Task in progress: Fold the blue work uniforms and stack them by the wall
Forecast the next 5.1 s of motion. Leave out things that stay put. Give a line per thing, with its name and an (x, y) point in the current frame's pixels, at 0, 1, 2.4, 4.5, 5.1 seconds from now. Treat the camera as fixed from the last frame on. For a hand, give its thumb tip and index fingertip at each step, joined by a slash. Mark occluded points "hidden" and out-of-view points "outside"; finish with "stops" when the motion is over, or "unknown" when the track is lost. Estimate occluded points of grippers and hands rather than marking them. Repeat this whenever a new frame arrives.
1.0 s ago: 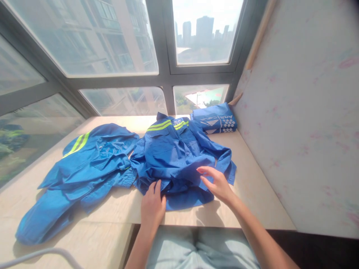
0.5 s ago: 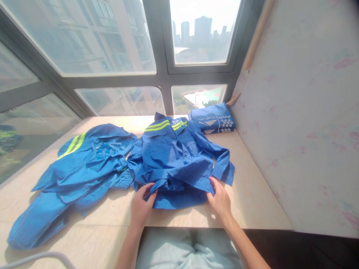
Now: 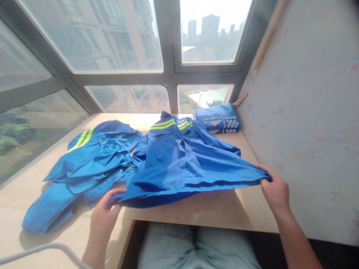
blue work jacket with yellow reflective stripes: (181, 163) (181, 167) (184, 170) (165, 120) (164, 128)
left hand: (122, 201)/(124, 191) (121, 220)/(131, 208) (157, 232)/(149, 221) (13, 3)/(22, 21) unknown
right hand: (262, 178)/(256, 166) (261, 188)/(253, 175) (235, 189)/(233, 184) unknown

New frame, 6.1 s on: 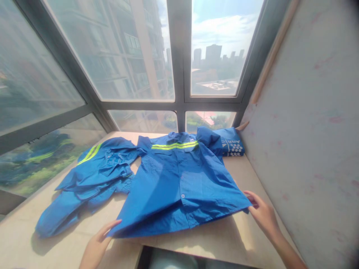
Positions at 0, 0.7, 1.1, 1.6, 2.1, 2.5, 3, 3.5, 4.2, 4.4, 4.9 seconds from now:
left hand: (112, 233)/(120, 222) (153, 220)/(161, 211) (157, 203)/(159, 200) (165, 211)/(170, 205) (165, 198)/(165, 199) (167, 206)/(169, 205) (153, 214)/(168, 206) (163, 207)/(170, 202) unknown
right hand: (246, 202)/(242, 194) (214, 220)/(206, 220) (213, 200)/(213, 207) (213, 201)/(213, 208) (213, 200)/(212, 206) (213, 200)/(212, 207) (213, 200)/(212, 207) (213, 200)/(212, 207) (202, 201)/(202, 195) (199, 202)/(196, 202) (200, 221)/(195, 218)

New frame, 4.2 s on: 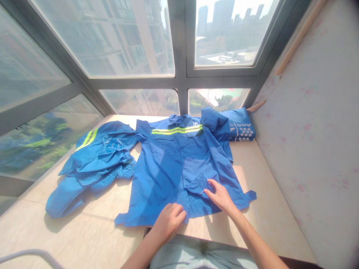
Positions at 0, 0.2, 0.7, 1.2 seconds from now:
right hand: (205, 189)/(205, 182) (202, 191)/(199, 190) (203, 209)/(197, 205) (217, 200)/(212, 191)

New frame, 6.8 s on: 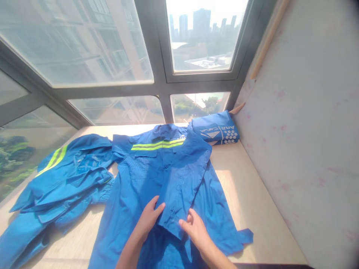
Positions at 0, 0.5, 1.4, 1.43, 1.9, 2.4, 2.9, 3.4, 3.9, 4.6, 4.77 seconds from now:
blue work jacket with yellow reflective stripes: (163, 187) (165, 189) (164, 188) (164, 189) (165, 189) (164, 189) (164, 189) (164, 189) (165, 190) (165, 194) (166, 193)
right hand: (179, 218)/(183, 211) (224, 226)/(223, 224) (225, 218)/(223, 207) (226, 218)/(224, 208) (225, 206)/(227, 215) (226, 228)/(226, 221) (225, 237)/(223, 243) (236, 243)/(238, 253) (205, 206)/(196, 196) (194, 159)/(194, 152) (194, 159)/(193, 152)

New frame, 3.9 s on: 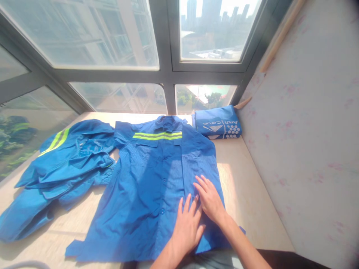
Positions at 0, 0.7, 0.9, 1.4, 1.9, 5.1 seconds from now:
blue work jacket with yellow reflective stripes: (164, 178) (164, 182) (165, 182) (165, 183) (165, 183) (164, 165)
left hand: (203, 226)/(206, 204) (205, 236)/(209, 212) (207, 237)/(210, 214) (150, 198)/(150, 186) (109, 174)/(102, 171) (129, 136)/(131, 134)
right hand: (203, 194)/(194, 185) (194, 151)/(194, 144) (194, 151)/(194, 144) (195, 156)/(194, 150) (195, 156)/(194, 150) (181, 126)/(178, 126)

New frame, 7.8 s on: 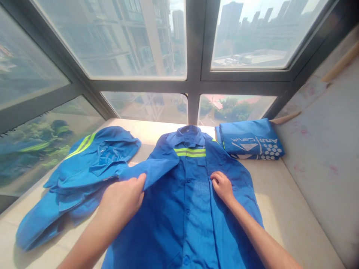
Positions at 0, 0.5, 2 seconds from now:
blue work jacket with yellow reflective stripes: (187, 194) (188, 201) (187, 218)
right hand: (215, 180)/(210, 180) (206, 197)/(203, 191) outside

